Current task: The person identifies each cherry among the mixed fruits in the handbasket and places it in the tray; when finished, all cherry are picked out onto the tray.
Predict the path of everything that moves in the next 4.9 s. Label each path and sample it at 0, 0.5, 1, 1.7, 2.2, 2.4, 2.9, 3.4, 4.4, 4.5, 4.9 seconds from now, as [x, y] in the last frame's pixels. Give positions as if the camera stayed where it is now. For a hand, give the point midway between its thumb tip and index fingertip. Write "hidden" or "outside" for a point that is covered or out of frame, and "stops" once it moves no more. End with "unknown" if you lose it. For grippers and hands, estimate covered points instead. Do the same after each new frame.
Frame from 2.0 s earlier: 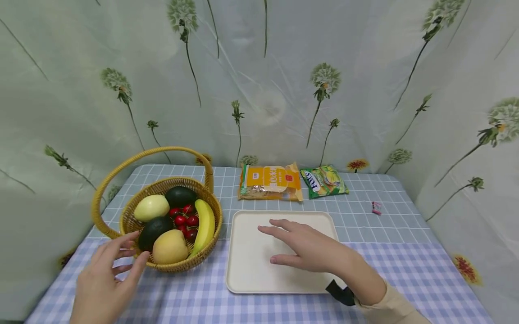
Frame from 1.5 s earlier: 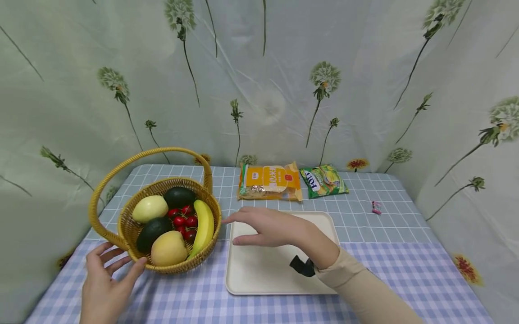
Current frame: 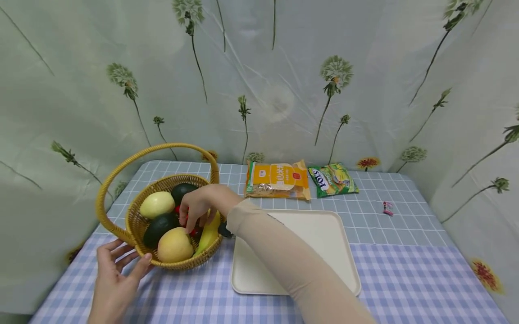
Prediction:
dark red cherry: hidden hidden hidden hidden hidden hidden hidden hidden [237, 197] [245, 199] [256, 215]
right hand: [180, 231] [184, 236] [189, 236] [192, 237] [191, 237] [190, 234] [187, 230] [189, 221] [234, 202] [241, 204] [251, 220]

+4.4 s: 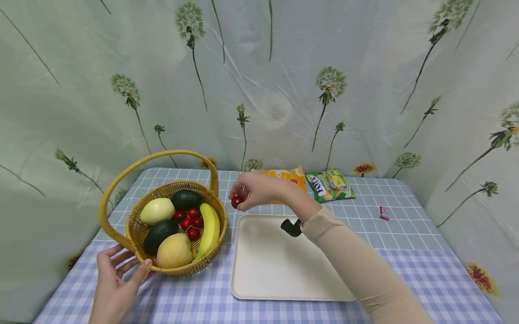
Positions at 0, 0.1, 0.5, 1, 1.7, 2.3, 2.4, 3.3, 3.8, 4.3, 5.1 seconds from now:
dark red cherry: [236, 202] [244, 204] [255, 219] [253, 234] [249, 239] stops
right hand: [233, 206] [239, 209] [250, 224] [249, 241] [244, 246] [245, 245] [244, 245] [239, 231] [210, 223] [180, 230] [180, 236]

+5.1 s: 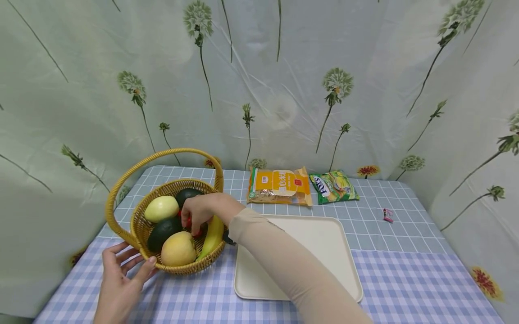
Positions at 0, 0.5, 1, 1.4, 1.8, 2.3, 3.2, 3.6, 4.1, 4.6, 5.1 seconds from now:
red cherry: hidden hidden hidden hidden hidden hidden [248, 208] [265, 214] [272, 229] [270, 236] [270, 237]
left hand: [139, 252] [139, 252] [139, 252] [139, 252] [137, 252] [140, 251] [132, 245] stops
right hand: [185, 234] [192, 238] [196, 241] [196, 242] [191, 234] [197, 219] [244, 214] [262, 219] [268, 233] [267, 241] [265, 242]

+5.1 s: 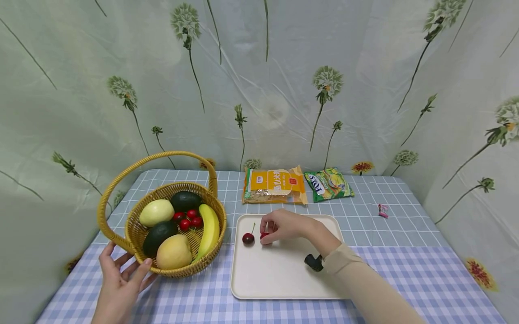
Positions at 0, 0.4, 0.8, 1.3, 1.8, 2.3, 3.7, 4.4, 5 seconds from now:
right hand: [260, 242] [263, 243] [263, 243] [252, 224] [211, 219] [184, 221] [189, 239] [193, 241] [191, 237]

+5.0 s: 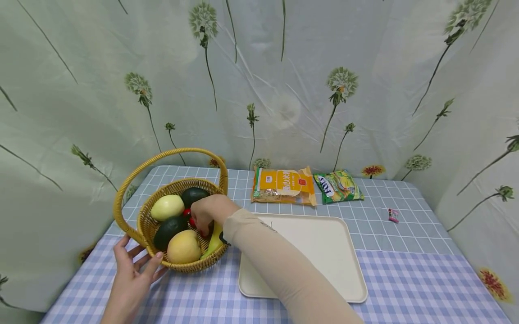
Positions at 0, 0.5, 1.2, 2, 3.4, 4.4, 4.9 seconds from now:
red cherry: hidden hidden hidden [237, 212] [294, 233] [288, 238] [290, 239]
right hand: [201, 233] [200, 231] [194, 222] [232, 215] [291, 235] [285, 240] [287, 242]

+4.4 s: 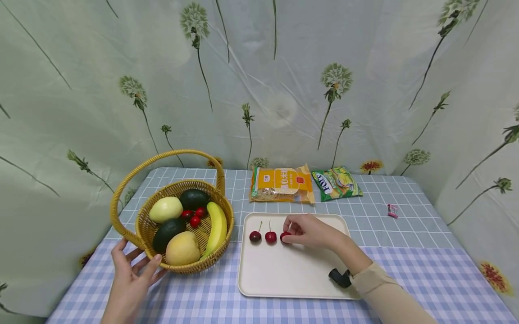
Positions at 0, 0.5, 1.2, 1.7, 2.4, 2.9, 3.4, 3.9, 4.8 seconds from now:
right hand: [283, 239] [284, 241] [283, 237] [259, 223] [202, 217] [178, 218] [178, 223] [182, 227] [185, 227]

